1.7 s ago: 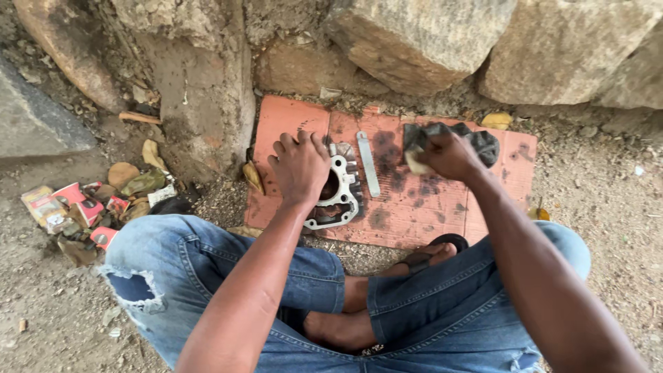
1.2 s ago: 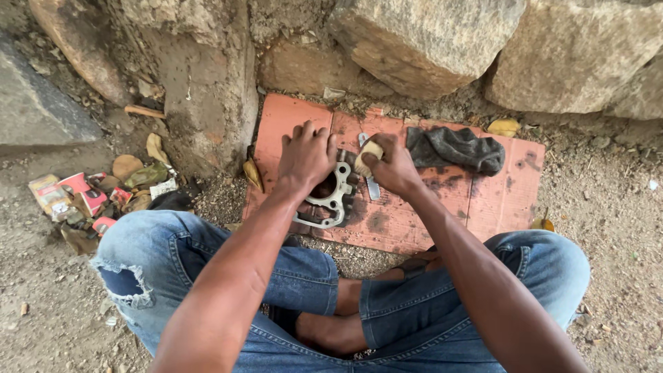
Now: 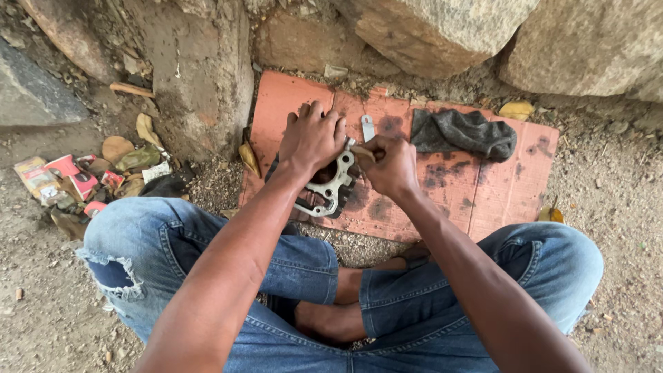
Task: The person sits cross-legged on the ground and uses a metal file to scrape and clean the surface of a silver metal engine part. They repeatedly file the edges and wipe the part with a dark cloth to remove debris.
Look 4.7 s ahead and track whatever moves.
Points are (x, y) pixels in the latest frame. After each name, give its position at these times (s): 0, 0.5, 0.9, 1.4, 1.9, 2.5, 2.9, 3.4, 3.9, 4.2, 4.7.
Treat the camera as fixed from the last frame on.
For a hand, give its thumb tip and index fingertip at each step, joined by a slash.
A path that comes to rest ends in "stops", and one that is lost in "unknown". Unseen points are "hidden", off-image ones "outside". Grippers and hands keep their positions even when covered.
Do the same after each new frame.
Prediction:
small beige sandpaper piece: (364, 154) (366, 153) (364, 154) (365, 155) (366, 155) (364, 143) (360, 149) (362, 157) (368, 166) (438, 179) (408, 141)
left hand: (342, 121)/(334, 121) (342, 122)/(333, 119) (343, 120)/(333, 119) (342, 125)/(332, 124) (341, 124)/(331, 122) (341, 123)/(332, 126) (341, 126)/(331, 127) (342, 126)/(331, 127) (342, 123)/(332, 122) (338, 122)/(329, 122) (314, 119)/(303, 122)
right hand: (364, 157)/(364, 151) (362, 156)/(369, 153) (362, 159)/(369, 160) (366, 156)/(371, 152) (367, 157)/(370, 154) (366, 149)/(368, 148) (365, 151)/(367, 149) (365, 157)/(370, 156) (379, 158)/(379, 159) (432, 165)/(435, 158) (459, 119)/(465, 111)

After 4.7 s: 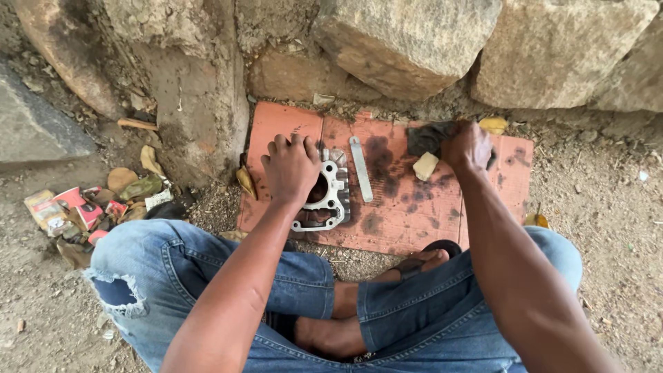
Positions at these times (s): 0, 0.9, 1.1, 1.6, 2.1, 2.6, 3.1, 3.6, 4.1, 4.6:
flat metal file: (360, 169) (360, 169) (360, 169) (360, 169) (372, 129) (358, 119) (358, 120) (362, 119) stops
dark cloth: (445, 140) (333, 168) (419, 196) (457, 167) stops
left hand: (309, 141)/(298, 144) (307, 144)/(297, 136) (309, 142)/(297, 143) (310, 142)/(299, 143) (311, 140)/(302, 144) (330, 149)/(313, 147) stops
right hand: (447, 134)/(452, 127) (341, 184)/(341, 184) (412, 183)/(412, 177) (355, 195)/(378, 185) (366, 161)/(365, 146) (350, 152)/(358, 156) (348, 151)/(354, 151) (351, 148)/(354, 149) (356, 151)/(356, 151) (358, 151)/(356, 150)

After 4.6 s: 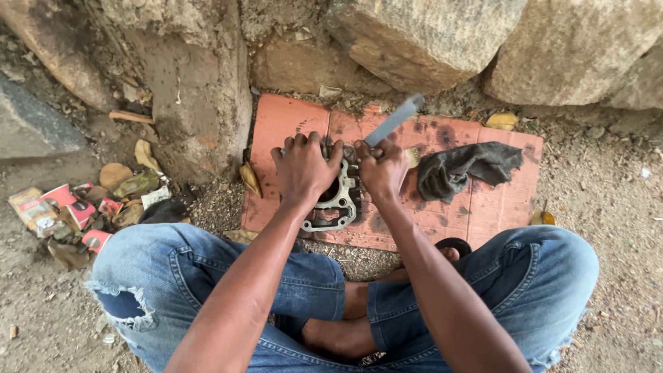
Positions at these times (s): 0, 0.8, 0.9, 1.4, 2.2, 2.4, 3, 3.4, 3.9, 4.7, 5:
flat metal file: (391, 123) (392, 128) (385, 125) (375, 128) (362, 133) (360, 133) (389, 131) (404, 159) (402, 179) (368, 173) (382, 159)
left hand: (339, 146)/(318, 142) (340, 146)/(316, 144) (339, 145)/(315, 144) (340, 146)/(315, 141) (339, 148)/(316, 143) (341, 148)/(318, 142) (343, 149)/(319, 143) (363, 168)/(354, 160) (364, 172)/(348, 147) (355, 164)/(343, 153) (364, 155)/(347, 145)
right hand: (367, 150)/(365, 149) (364, 150)/(362, 154) (365, 152)/(364, 157) (350, 156)/(358, 154) (354, 155)/(355, 155) (357, 153)/(357, 152) (381, 157)/(379, 153) (378, 178)/(386, 187) (374, 186)/(378, 185) (364, 178)/(372, 182) (368, 173)/(367, 172)

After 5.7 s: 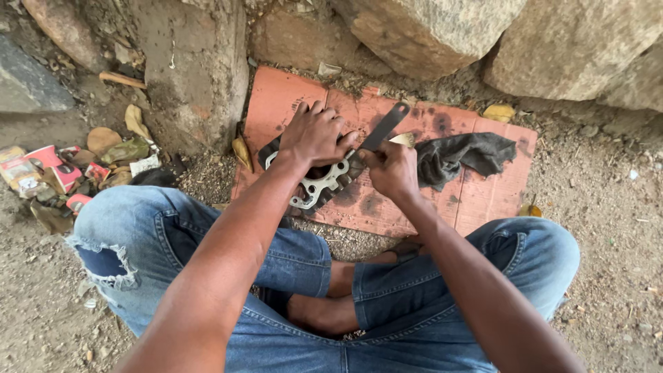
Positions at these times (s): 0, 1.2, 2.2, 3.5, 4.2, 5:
flat metal file: (382, 128) (365, 133) (394, 132) (374, 180) (368, 180) (357, 176)
left hand: (356, 134)/(338, 124) (356, 136)/(337, 122) (344, 127)/(329, 112) stops
right hand: (364, 154)/(363, 151) (363, 155)/(357, 153) (380, 154)/(376, 151) (363, 189)/(358, 171) (356, 184)/(356, 177) (363, 182)/(358, 172)

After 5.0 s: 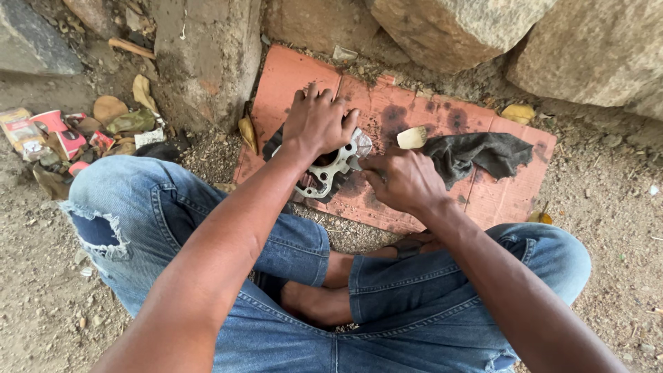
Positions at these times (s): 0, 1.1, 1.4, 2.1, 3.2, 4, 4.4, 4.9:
flat metal file: (363, 167) (376, 182) (373, 183) (375, 182) (380, 171) (363, 162) stops
left hand: (355, 113)/(338, 98) (353, 110)/(335, 98) (354, 112)/(337, 97) (350, 111)/(333, 105) (348, 108)/(330, 109) (344, 103)/(324, 109) stops
right hand: (367, 173)/(363, 163) (368, 182)/(361, 176) (362, 187)/(360, 176) (361, 185)/(359, 175) (367, 175)/(367, 172) (372, 169)/(375, 166) (372, 166)/(378, 171) (366, 171)/(373, 179)

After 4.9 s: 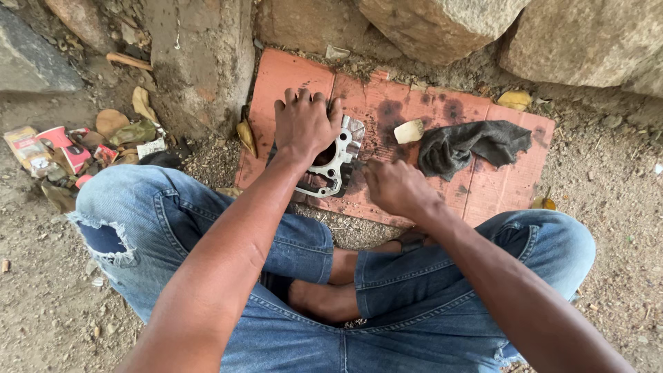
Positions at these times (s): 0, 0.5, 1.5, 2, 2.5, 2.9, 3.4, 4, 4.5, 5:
flat metal file: (359, 164) hidden hidden hidden (377, 163) (374, 187) (355, 183) (370, 173) (367, 180) (366, 184)
left hand: (336, 105)/(317, 109) (338, 105)/(320, 110) (338, 101)/(318, 110) (336, 103)/(316, 107) (338, 103)/(318, 110) (310, 100)/(285, 106) (314, 130)/(274, 111) (314, 129)/(276, 112) stops
right hand: (364, 169)/(371, 177) (362, 173)/(361, 182) (373, 156)/(378, 171) (386, 157)/(375, 156) (379, 170)/(371, 149) (370, 195)/(356, 174) (366, 190)/(356, 180) (366, 186)/(360, 163) (364, 191)/(351, 178) (354, 180)/(347, 169)

